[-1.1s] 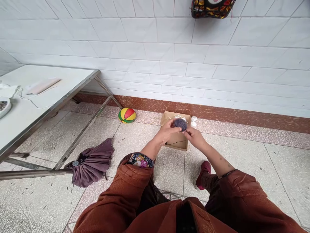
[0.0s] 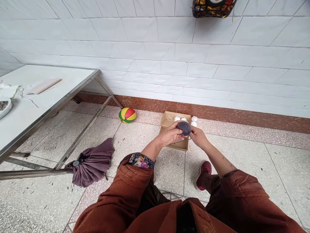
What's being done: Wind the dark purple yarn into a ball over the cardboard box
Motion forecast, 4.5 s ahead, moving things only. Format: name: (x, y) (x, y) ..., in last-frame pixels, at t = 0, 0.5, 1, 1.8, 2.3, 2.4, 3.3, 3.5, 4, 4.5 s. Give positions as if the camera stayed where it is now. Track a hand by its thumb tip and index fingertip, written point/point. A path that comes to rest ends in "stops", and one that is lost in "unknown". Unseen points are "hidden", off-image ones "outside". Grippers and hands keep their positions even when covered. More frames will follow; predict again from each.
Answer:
large dark purple yarn ball: (184, 129) (181, 130) (186, 133) (179, 125) (189, 132) (187, 130) (189, 134) (182, 124) (184, 133) (181, 124)
left hand: (183, 132)/(187, 123) (185, 134)/(185, 125) (184, 132)/(191, 123) (183, 130)/(179, 120) (188, 140)/(190, 124) (187, 137)/(188, 123) (189, 140)/(190, 123) (184, 129)/(182, 120) (185, 139)/(185, 122) (183, 130)/(181, 119)
right hand: (187, 131)/(185, 133) (187, 130)/(187, 133) (188, 125)/(191, 130) (185, 135)/(184, 136) (190, 124)/(191, 128) (188, 126)/(189, 129) (190, 125)/(191, 130) (184, 130)/(186, 134) (194, 126)/(192, 129) (181, 135)/(182, 139)

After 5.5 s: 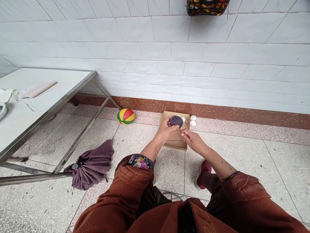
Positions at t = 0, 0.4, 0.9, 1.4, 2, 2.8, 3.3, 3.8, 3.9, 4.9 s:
large dark purple yarn ball: (176, 122) (182, 131) (180, 125) (187, 136) (178, 126) (177, 126) (189, 136) (180, 127) (183, 130) (179, 129)
left hand: (180, 126)/(177, 118) (183, 138)/(185, 124) (183, 131)/(182, 121) (186, 144)/(189, 123) (181, 133)/(180, 120) (182, 131)/(180, 121) (190, 145)/(194, 124) (185, 131)/(182, 123) (188, 135)/(186, 126) (182, 130)/(180, 123)
right hand: (181, 134)/(181, 138) (193, 128)/(192, 131) (182, 135)/(183, 138) (191, 126)/(191, 130) (183, 145)/(184, 148) (181, 141)/(183, 145) (190, 126)/(190, 130) (186, 137)/(185, 139) (189, 133)/(188, 135) (183, 138)/(183, 142)

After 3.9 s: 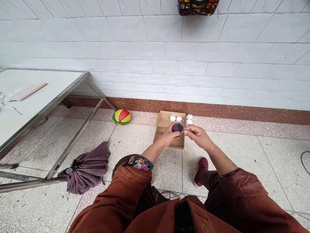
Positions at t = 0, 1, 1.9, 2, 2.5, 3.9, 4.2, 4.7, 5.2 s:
large dark purple yarn ball: (178, 129) (174, 128) (180, 129) (175, 127) (167, 144) (186, 193) (174, 169) (188, 194) (181, 182)
left hand: (183, 133)/(181, 125) (177, 129)/(175, 123) (179, 132)/(180, 124) (176, 129)/(175, 122) (172, 148)/(170, 139) (187, 209)/(187, 174) (180, 177)/(175, 161) (188, 205)/(191, 174) (184, 195)/(184, 169)
right hand: (183, 132)/(183, 134) (178, 137)/(179, 141) (183, 130)/(182, 133) (180, 135)/(179, 137) (169, 145)/(170, 148) (190, 174)/(189, 175) (179, 202)/(177, 200) (192, 175)/(191, 177) (190, 190)/(188, 187)

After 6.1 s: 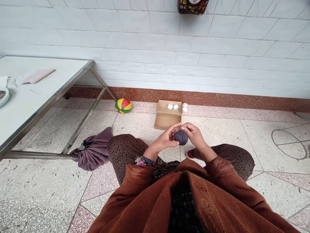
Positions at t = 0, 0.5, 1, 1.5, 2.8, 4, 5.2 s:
large dark purple yarn ball: (181, 137) (173, 130) (173, 130) (178, 137) (182, 138) (171, 132) (177, 135)
left hand: (181, 144)/(182, 124) (175, 137)/(175, 124) (176, 134)/(175, 125) (179, 142)/(180, 125) (181, 138)/(185, 127) (176, 137)/(171, 128) (177, 140)/(176, 131)
right hand: (181, 127)/(181, 131) (179, 141)/(178, 143) (175, 141)/(176, 145) (180, 127)/(181, 130) (184, 131)/(183, 135) (176, 147)/(178, 151) (179, 127)/(180, 132)

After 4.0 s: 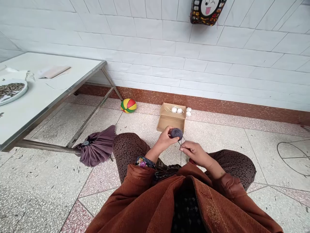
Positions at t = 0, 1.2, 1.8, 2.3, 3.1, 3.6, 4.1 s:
large dark purple yarn ball: (176, 134) (182, 138) (179, 137) (174, 132) (172, 132) (180, 139) (175, 135)
left hand: (180, 139)/(176, 131) (182, 142)/(181, 133) (182, 144)/(180, 133) (177, 135)/(173, 129) (173, 131)/(171, 130) (179, 141)/(180, 133) (179, 136)/(177, 132)
right hand: (181, 149)/(181, 153) (184, 130)/(184, 135) (185, 128)/(185, 131) (177, 152)/(179, 156) (177, 152)/(179, 156) (183, 132)/(183, 137) (177, 146)/(177, 150)

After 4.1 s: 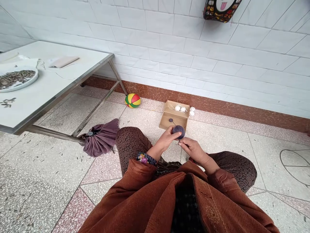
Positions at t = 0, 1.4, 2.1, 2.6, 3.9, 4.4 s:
large dark purple yarn ball: (178, 133) (178, 132) (177, 132) (185, 140) (183, 141) (175, 132)
left hand: (182, 133)/(180, 129) (181, 135)/(178, 129) (179, 134)/(176, 128) (184, 145)/(186, 130) (184, 146)/(184, 130) (178, 135)/(174, 126)
right hand: (179, 144)/(179, 147) (181, 147)/(180, 149) (180, 146)/(180, 150) (186, 132)/(186, 136) (186, 134)/(186, 136) (178, 149)/(179, 152)

